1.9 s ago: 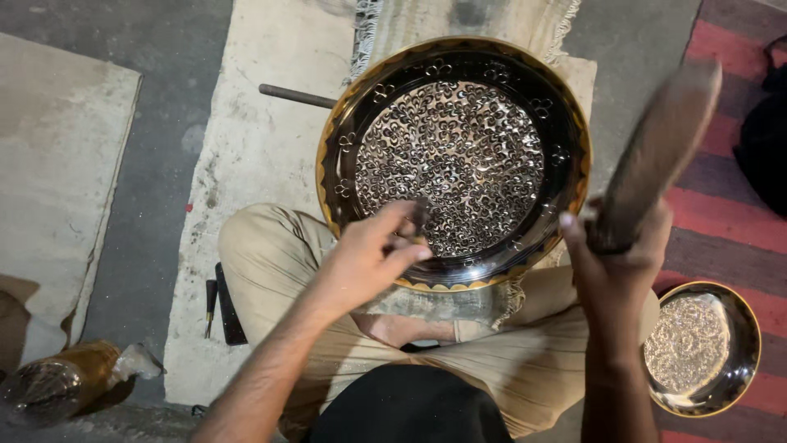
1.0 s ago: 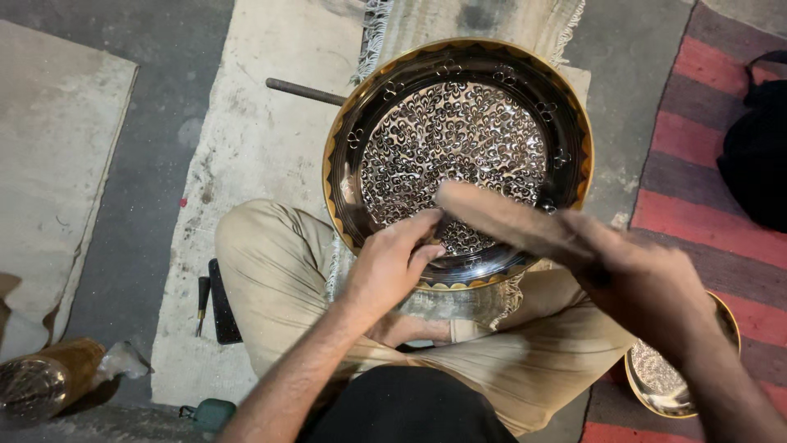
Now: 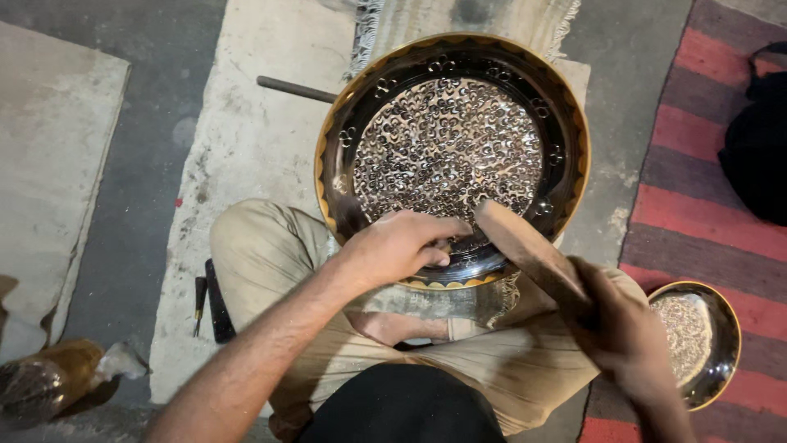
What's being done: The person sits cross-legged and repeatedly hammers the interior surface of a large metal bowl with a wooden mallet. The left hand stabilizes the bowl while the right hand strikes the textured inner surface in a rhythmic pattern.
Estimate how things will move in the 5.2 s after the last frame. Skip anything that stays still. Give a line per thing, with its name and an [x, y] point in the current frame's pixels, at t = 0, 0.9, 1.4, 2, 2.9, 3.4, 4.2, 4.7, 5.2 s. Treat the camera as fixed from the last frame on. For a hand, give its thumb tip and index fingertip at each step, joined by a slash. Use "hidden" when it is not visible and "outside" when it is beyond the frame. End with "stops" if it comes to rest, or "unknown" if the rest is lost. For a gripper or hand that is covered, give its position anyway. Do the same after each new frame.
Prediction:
wooden mallet: [539, 262] [540, 322] [593, 273] [490, 167] [511, 187] [461, 147] [470, 172] [546, 200] [632, 293]
small metal chisel: [450, 239] [450, 252] [449, 246] [395, 225] [407, 223] [393, 228] [392, 235] [440, 229] [446, 252]
left hand: [450, 259]/[471, 227] [444, 273]/[479, 248] [446, 260]/[468, 230] [415, 242]/[393, 223] [422, 240]/[401, 226] [419, 241]/[394, 231] [420, 245]/[393, 243] [447, 248]/[444, 210] [449, 268]/[472, 238]
right hand: [570, 316]/[577, 270] [522, 361]/[560, 331] [543, 316]/[574, 283] [545, 227]/[521, 150] [584, 211]/[545, 153] [520, 199]/[490, 129] [554, 205]/[508, 140] [597, 254]/[595, 192] [568, 335]/[595, 317]

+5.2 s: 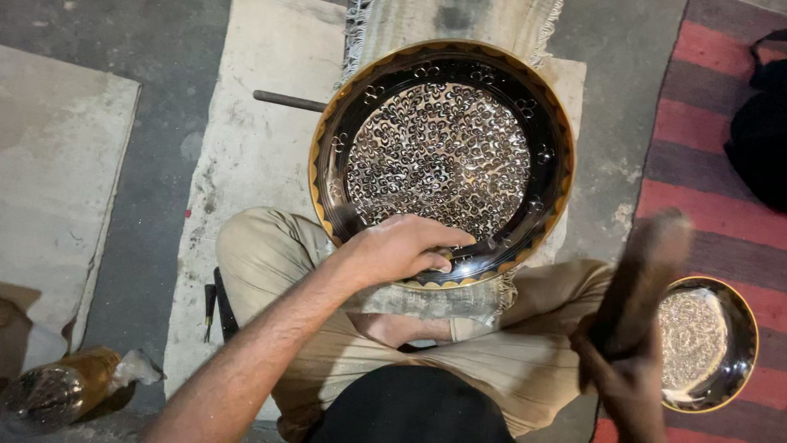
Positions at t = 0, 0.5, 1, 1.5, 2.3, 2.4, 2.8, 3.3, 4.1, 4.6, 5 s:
wooden mallet: [639, 289] [541, 325] [548, 310] [525, 247] [493, 193] [486, 184] [503, 141] [536, 220] [536, 251] [584, 297] [524, 324]
small metal chisel: [448, 253] [465, 268] [436, 234] [439, 230] [391, 228] [399, 232] [403, 226] [434, 226] [441, 229] [448, 257] [461, 277]
left hand: [451, 269]/[473, 239] [450, 281]/[481, 266] [436, 257]/[445, 216] [436, 252]/[447, 217] [413, 245]/[391, 233] [421, 244]/[400, 231] [421, 243]/[403, 224] [435, 251]/[436, 213] [440, 254]/[444, 215] [445, 276]/[472, 249] [442, 287]/[476, 275]
right hand: [575, 334]/[602, 315] [524, 358]/[556, 332] [522, 355]/[568, 314] [554, 297]/[564, 255] [575, 216]/[522, 160] [562, 216]/[530, 158] [544, 214]/[544, 158] [565, 272]/[573, 223] [567, 301]/[577, 257] [547, 349]/[571, 318] [520, 366]/[550, 336]

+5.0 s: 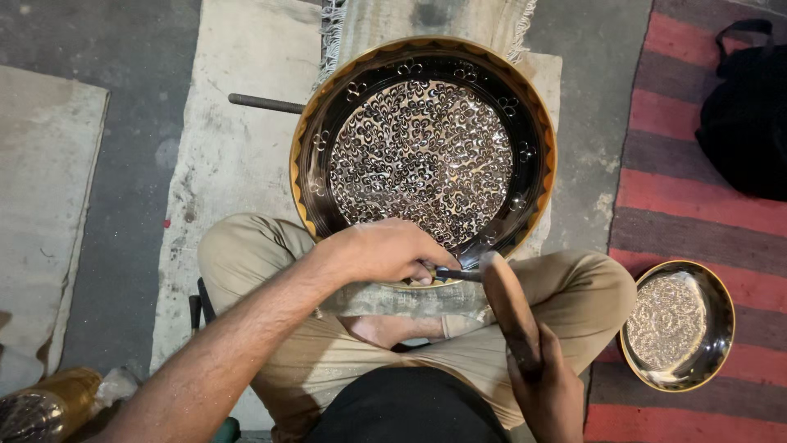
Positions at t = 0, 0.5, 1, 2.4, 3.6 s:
wooden mallet: [513, 316] [525, 196] [608, 205] [551, 198] [509, 176]
small metal chisel: [450, 273] [387, 196] [410, 206] [424, 222] [411, 220]
left hand: [431, 285]/[464, 270] [387, 224]/[394, 176] [417, 237]/[412, 197] [432, 245]/[433, 203] [421, 240]/[402, 207]
right hand: [511, 357]/[538, 326] [498, 252]/[523, 230] [541, 264]/[580, 252] [516, 253]/[547, 236] [554, 236]/[542, 166]

